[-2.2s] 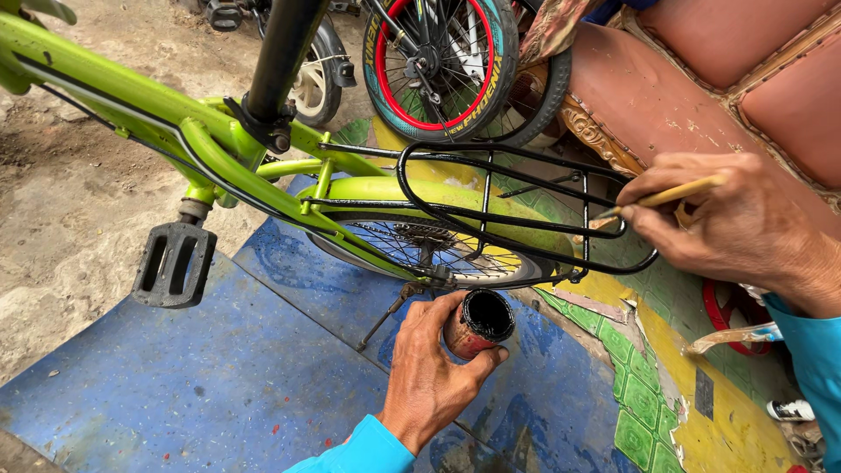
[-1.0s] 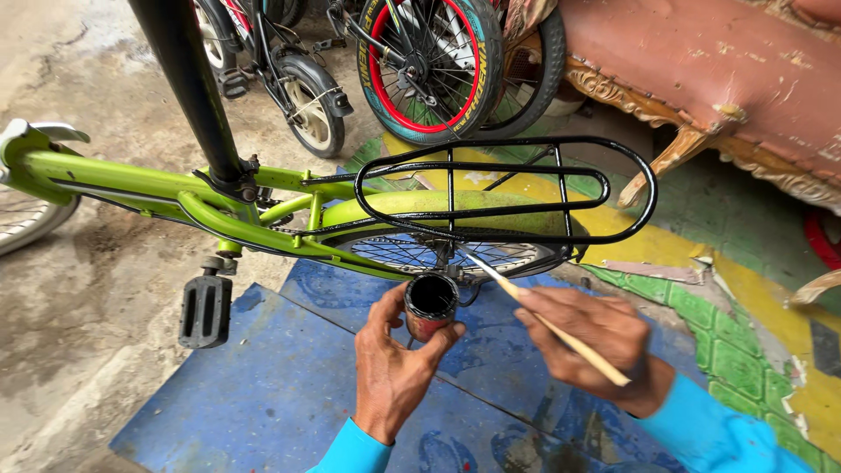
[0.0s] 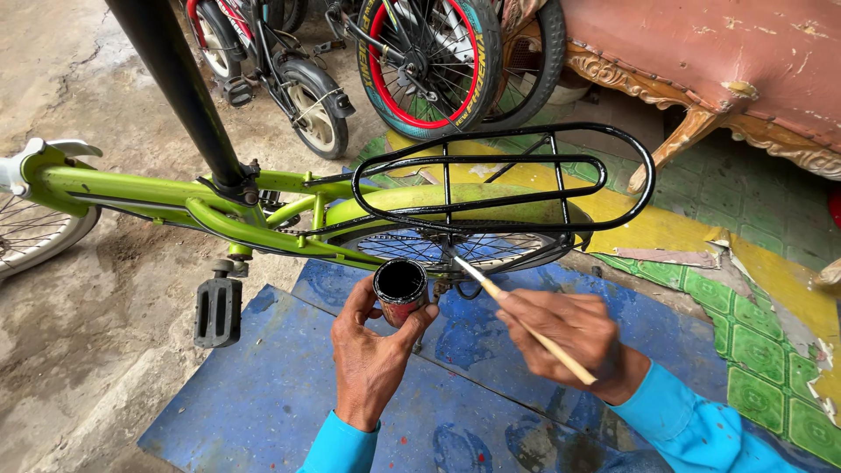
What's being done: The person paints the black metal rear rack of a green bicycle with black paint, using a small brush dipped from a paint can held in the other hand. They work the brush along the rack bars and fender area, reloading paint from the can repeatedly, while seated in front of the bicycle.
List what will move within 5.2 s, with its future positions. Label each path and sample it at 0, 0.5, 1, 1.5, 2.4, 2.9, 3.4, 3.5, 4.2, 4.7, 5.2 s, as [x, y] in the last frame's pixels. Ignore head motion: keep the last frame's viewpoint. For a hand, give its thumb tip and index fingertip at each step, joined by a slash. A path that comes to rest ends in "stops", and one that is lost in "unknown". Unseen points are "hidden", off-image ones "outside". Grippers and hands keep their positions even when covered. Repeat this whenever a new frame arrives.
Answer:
small red can of black paint: [401, 290] [399, 291] [373, 290] [368, 296] [382, 290] [403, 291] [453, 300] [460, 303] [461, 304] [456, 305] [455, 310]
small wooden-handled paintbrush: [523, 319] [509, 317] [449, 317] [466, 327] [488, 327] [538, 331] [646, 335] [657, 327] [668, 323] [630, 334] [572, 317]
left hand: [433, 310]/[403, 279] [431, 311]/[398, 277] [400, 308]/[360, 275] [392, 315]/[349, 280] [410, 308]/[372, 276] [431, 309]/[403, 280] [480, 322]/[453, 291] [487, 325]/[457, 293] [488, 325]/[457, 291] [482, 327]/[452, 291] [482, 333]/[448, 291]
right hand: [506, 312]/[502, 294] [497, 316]/[495, 299] [437, 312]/[430, 284] [445, 314]/[443, 293] [477, 320]/[472, 303] [527, 328]/[525, 310] [628, 325]/[633, 308] [638, 319]/[645, 303] [642, 312]/[649, 293] [615, 320]/[620, 295] [561, 316]/[562, 288]

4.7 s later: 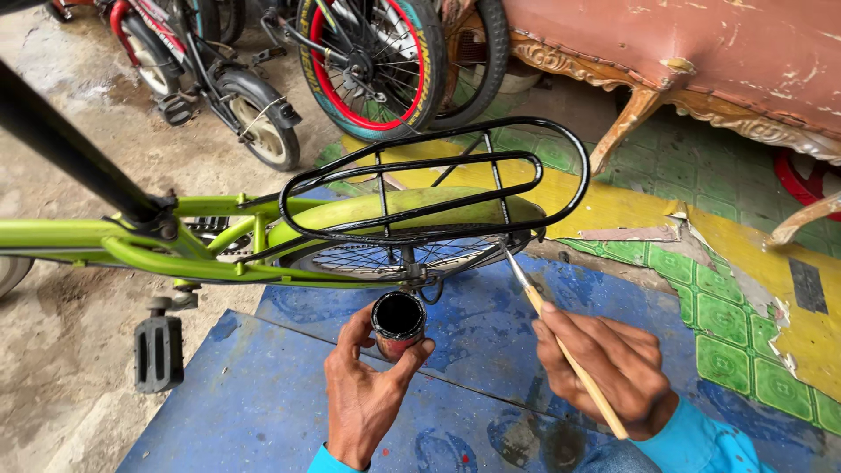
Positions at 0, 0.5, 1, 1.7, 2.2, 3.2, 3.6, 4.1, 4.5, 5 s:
small red can of black paint: [398, 323] [397, 329] [397, 331] [389, 331] [395, 330] [451, 350] [443, 349] [452, 351] [457, 353] [432, 341]
small wooden-handled paintbrush: [564, 340] [506, 328] [551, 346] [473, 282] [454, 297] [542, 343] [530, 343] [536, 347] [514, 344] [526, 365]
left hand: [426, 343]/[394, 308] [425, 350]/[388, 310] [425, 354]/[388, 312] [417, 355]/[380, 314] [422, 350]/[385, 309] [472, 381]/[445, 326] [465, 382]/[436, 325] [471, 385]/[443, 325] [475, 385]/[449, 325] [455, 366]/[419, 316]
right hand: [551, 326]/[549, 301] [497, 328]/[492, 301] [532, 329]/[529, 308] [452, 272]/[452, 254] [435, 290]/[431, 267] [511, 347]/[509, 339] [498, 342]/[497, 333] [496, 341]/[497, 335] [481, 345]/[481, 334] [492, 352]/[488, 339]

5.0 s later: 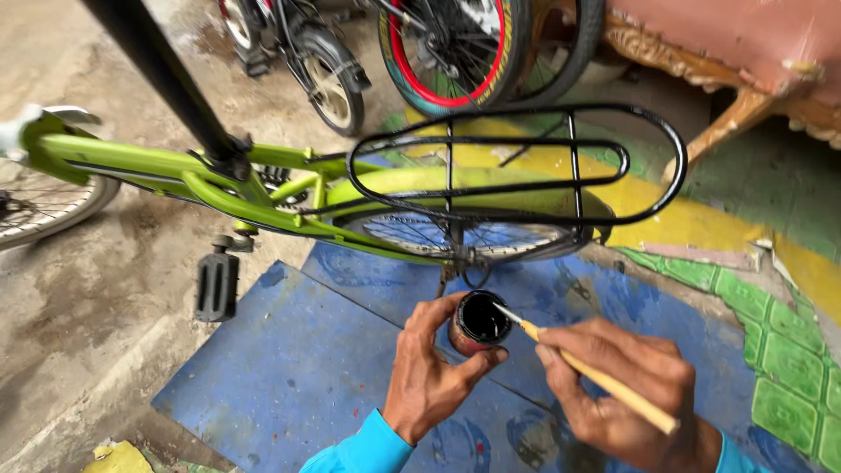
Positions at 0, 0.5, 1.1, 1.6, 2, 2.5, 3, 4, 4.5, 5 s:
small red can of black paint: [480, 323] [401, 296] [403, 297] [408, 296] [411, 295] [432, 298] [434, 298] [447, 300] [497, 330] [528, 358]
small wooden-handled paintbrush: [585, 367] [505, 297] [527, 271] [486, 272] [559, 269] [690, 266] [710, 259] [632, 336] [696, 353] [620, 364]
left hand: [500, 354]/[470, 296] [432, 318]/[402, 279] [432, 320]/[400, 281] [438, 318]/[406, 279] [442, 317]/[407, 278] [463, 321]/[432, 284] [464, 323]/[433, 286] [477, 324]/[448, 290] [516, 357]/[487, 307] [544, 394]/[526, 327]
right hand: [549, 346]/[547, 332] [487, 287]/[490, 266] [515, 265]/[520, 250] [472, 263]/[475, 245] [542, 258]/[548, 243] [676, 254]/[681, 243] [694, 239]/[703, 232] [626, 334]/[630, 318] [658, 355]/[656, 333] [589, 364]/[589, 353]

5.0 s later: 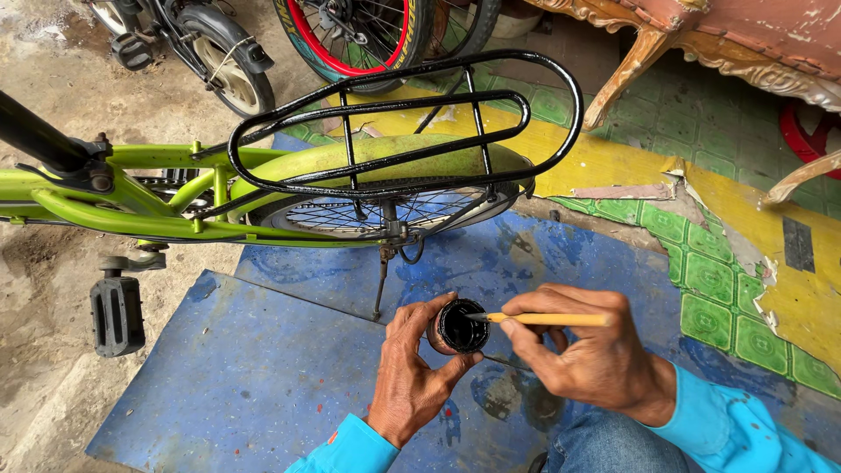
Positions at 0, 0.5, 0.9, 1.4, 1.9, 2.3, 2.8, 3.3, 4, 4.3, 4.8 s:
small red can of black paint: [459, 327] [459, 328] [453, 325] [404, 299] [403, 304] [404, 305] [394, 306] [398, 305] [404, 303] [399, 304] [405, 289]
small wooden-handled paintbrush: [537, 318] [535, 322] [540, 334] [540, 321] [511, 299] [508, 302] [489, 307] [504, 297] [481, 297] [561, 271] [537, 221]
left hand: [479, 360]/[453, 296] [477, 361]/[452, 298] [472, 356]/[447, 301] [434, 318]/[405, 286] [431, 327]/[404, 291] [431, 324]/[403, 290] [422, 327]/[393, 290] [427, 326]/[399, 291] [435, 323]/[403, 291] [429, 324]/[399, 292] [437, 309]/[414, 289]
right hand: [509, 324]/[508, 313] [504, 323]/[506, 310] [511, 331]/[513, 316] [527, 314]/[525, 294] [505, 295]/[498, 278] [497, 300]/[490, 279] [483, 309]/[472, 286] [495, 298]/[491, 280] [470, 301]/[466, 285] [537, 271]/[539, 261] [558, 221]/[545, 222]

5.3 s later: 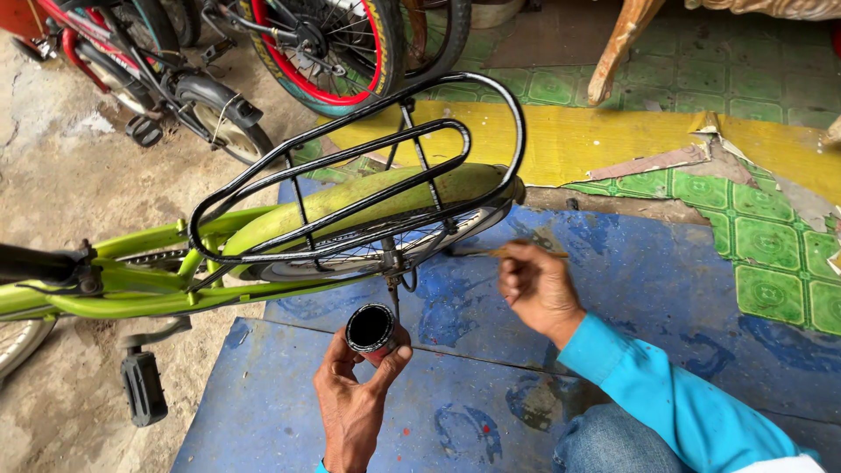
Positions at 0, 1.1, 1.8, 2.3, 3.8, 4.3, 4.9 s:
small red can of black paint: [374, 334] [409, 355] [423, 372] [372, 351] [324, 360] [329, 357] [340, 350]
small wooden-handled paintbrush: [510, 252] [529, 319] [470, 370] [456, 407] [407, 346] [407, 341] [449, 323]
left hand: [408, 352]/[385, 332] [433, 377]/[398, 332] [448, 404]/[411, 342] [396, 367]/[359, 333] [352, 377]/[311, 343] [355, 373]/[316, 341] [366, 364]/[334, 336]
right hand: [514, 243]/[510, 251] [505, 327]/[493, 320] [439, 376]/[433, 365] [434, 382]/[422, 371] [412, 344]/[385, 324] [402, 337]/[385, 322] [434, 316]/[421, 299]

